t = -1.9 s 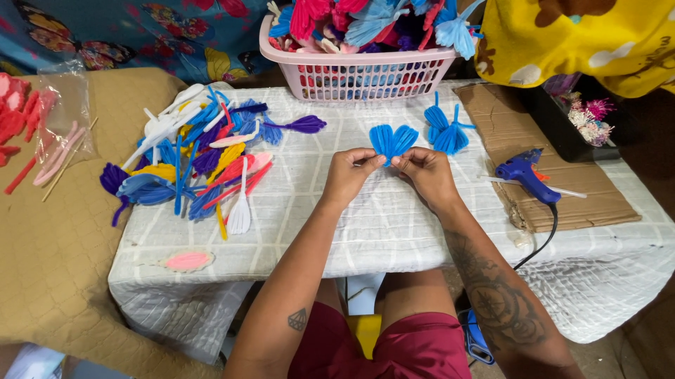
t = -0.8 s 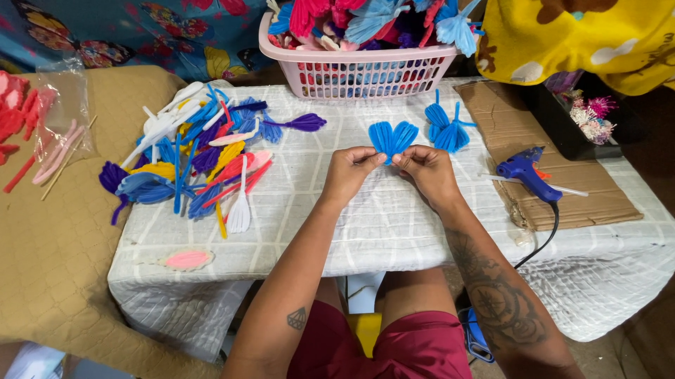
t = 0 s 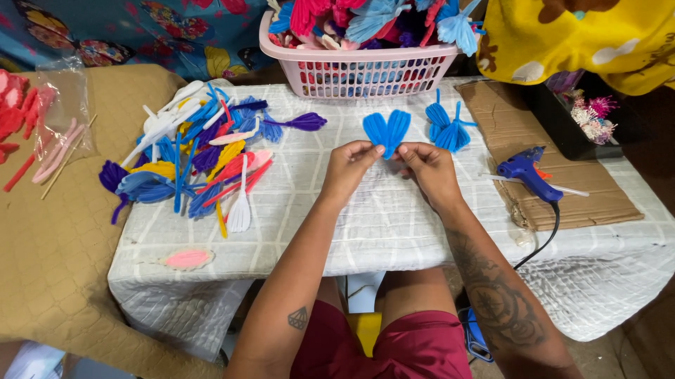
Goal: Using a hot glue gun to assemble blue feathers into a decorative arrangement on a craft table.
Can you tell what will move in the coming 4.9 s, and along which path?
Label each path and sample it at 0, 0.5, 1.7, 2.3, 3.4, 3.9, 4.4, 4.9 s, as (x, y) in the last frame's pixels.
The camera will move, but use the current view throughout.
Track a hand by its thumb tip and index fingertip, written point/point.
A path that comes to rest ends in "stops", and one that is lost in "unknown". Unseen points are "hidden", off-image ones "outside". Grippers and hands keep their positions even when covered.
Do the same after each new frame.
blue hot glue gun: (526, 172) (526, 172) (526, 172) (526, 172) (528, 174) (545, 161) (500, 139) (451, 170)
joined pair of blue feathers: (387, 132) (384, 133) (393, 137) hidden (289, 27) stops
blue pipe-cleaner feather: (437, 115) (437, 115) (437, 115) (437, 115) (437, 115) (409, 91) (360, 123) (360, 137)
blue pipe-cleaner feather: (444, 136) (444, 136) (444, 136) (444, 136) (444, 136) (438, 110) (391, 125) (391, 125)
left hand: (388, 146)/(385, 145) (380, 143)/(379, 146) (386, 153)/(383, 150) (273, 23)/(268, 21) (421, 134)/(445, 100) (419, 95)/(416, 82) (363, 127)/(361, 125) (361, 141)/(363, 136)
right hand: (398, 146)/(395, 149) (386, 162)/(388, 155) (392, 154)/(397, 156) (386, 161)/(393, 163) (524, 191)/(541, 178) (537, 183)/(558, 178) (490, 156)/(462, 151) (444, 184)/(424, 189)

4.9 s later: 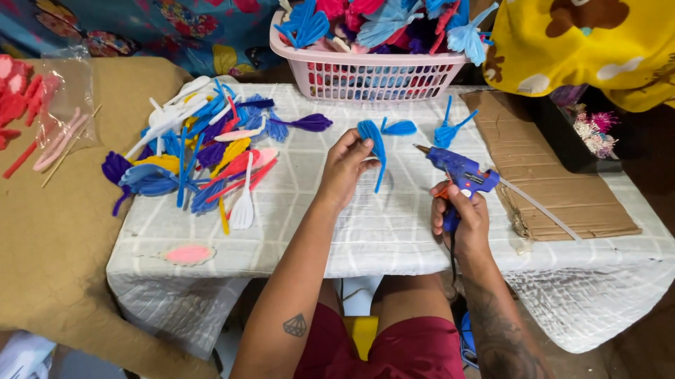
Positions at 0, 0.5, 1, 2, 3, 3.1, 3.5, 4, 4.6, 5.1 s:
blue hot glue gun: (461, 174) (464, 175) (453, 177) (450, 179) (445, 181) (445, 181) (441, 183) (547, 163) (545, 183) (545, 183)
blue pipe-cleaner feather: (371, 137) (364, 147) (384, 142) (385, 143) (376, 139) (375, 139) (370, 137) (354, 127) stops
left hand: (372, 141)/(374, 136) (373, 142)/(366, 143) (389, 150)/(383, 135) (391, 151)/(385, 143) (382, 145)/(376, 138) (381, 145)/(375, 137) (376, 142)/(368, 136) (354, 132)/(349, 128) stops
right hand: (453, 187)/(432, 191) (455, 185)/(436, 192) (449, 186)/(430, 199) (444, 186)/(431, 208) (440, 189)/(431, 213) (441, 189)/(432, 213) (436, 191)/(429, 216) (547, 188)/(565, 164) (416, 147)/(411, 132) (418, 125)/(411, 116)

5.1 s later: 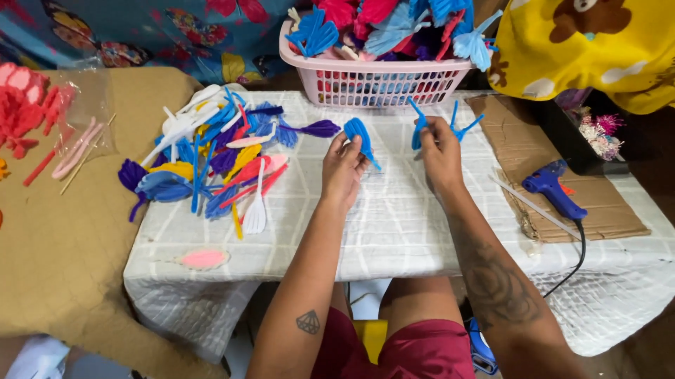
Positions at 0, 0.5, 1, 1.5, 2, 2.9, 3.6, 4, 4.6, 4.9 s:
blue pipe-cleaner feather: (359, 136) (361, 134) (378, 141) stops
blue pipe-cleaner feather: (419, 132) (422, 145) (417, 143) (410, 142) stops
left hand: (360, 136)/(356, 132) (366, 141)/(360, 133) (381, 147)/(378, 141) (384, 147)/(380, 141) (385, 149)/(380, 141) stops
right hand: (424, 131)/(416, 121) (412, 152)/(420, 141) (413, 147)/(412, 142) (406, 149)/(409, 146) (403, 150)/(407, 146) (398, 155)/(405, 149) (399, 153)/(405, 151) (399, 154)/(401, 156) stops

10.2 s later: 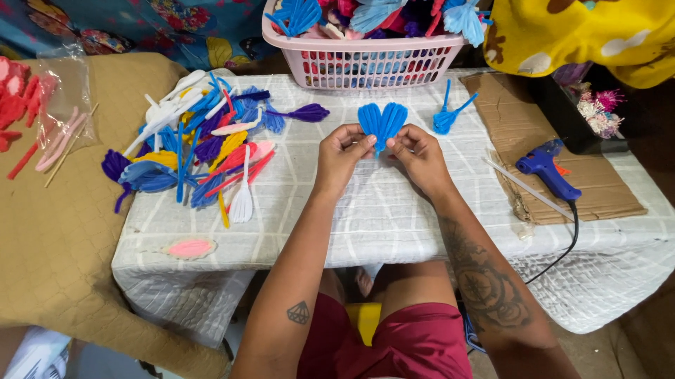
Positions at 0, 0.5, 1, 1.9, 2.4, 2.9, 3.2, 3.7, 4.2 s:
right hand: (386, 139)/(391, 141) (388, 139)/(391, 138) (386, 139)/(392, 143) (389, 140)/(395, 146) (388, 140)/(393, 146) (389, 142)/(392, 146) (388, 142)/(392, 146) (388, 139)/(393, 144) (370, 161)/(378, 153)

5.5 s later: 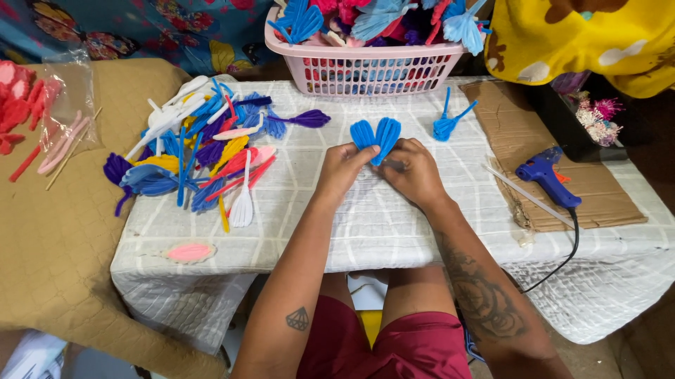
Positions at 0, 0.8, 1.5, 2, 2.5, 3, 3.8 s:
blue pipe-cleaner feather: (363, 135) (370, 131) (360, 108) (357, 44) outside stops
blue pipe-cleaner feather: (387, 133) (393, 129) (381, 98) (371, 29) outside stops
blue pipe-cleaner feather: (440, 126) (440, 126) (440, 126) (440, 126) (440, 126) (416, 151) (379, 125)
blue pipe-cleaner feather: (445, 130) (445, 130) (445, 130) (445, 130) (430, 148) (413, 169) (412, 178)
left hand: (377, 150)/(370, 161) (358, 131)/(351, 113) (373, 130)/(361, 126) outside (327, 12)/outside (412, 158)/(415, 131) (370, 126)/(365, 123)
right hand: (380, 168)/(383, 165) (376, 156)/(381, 156) (391, 150)/(398, 119) (396, 144)/(395, 128) (430, 131)/(441, 102) (416, 156)/(412, 142) (540, 174)/(570, 171)

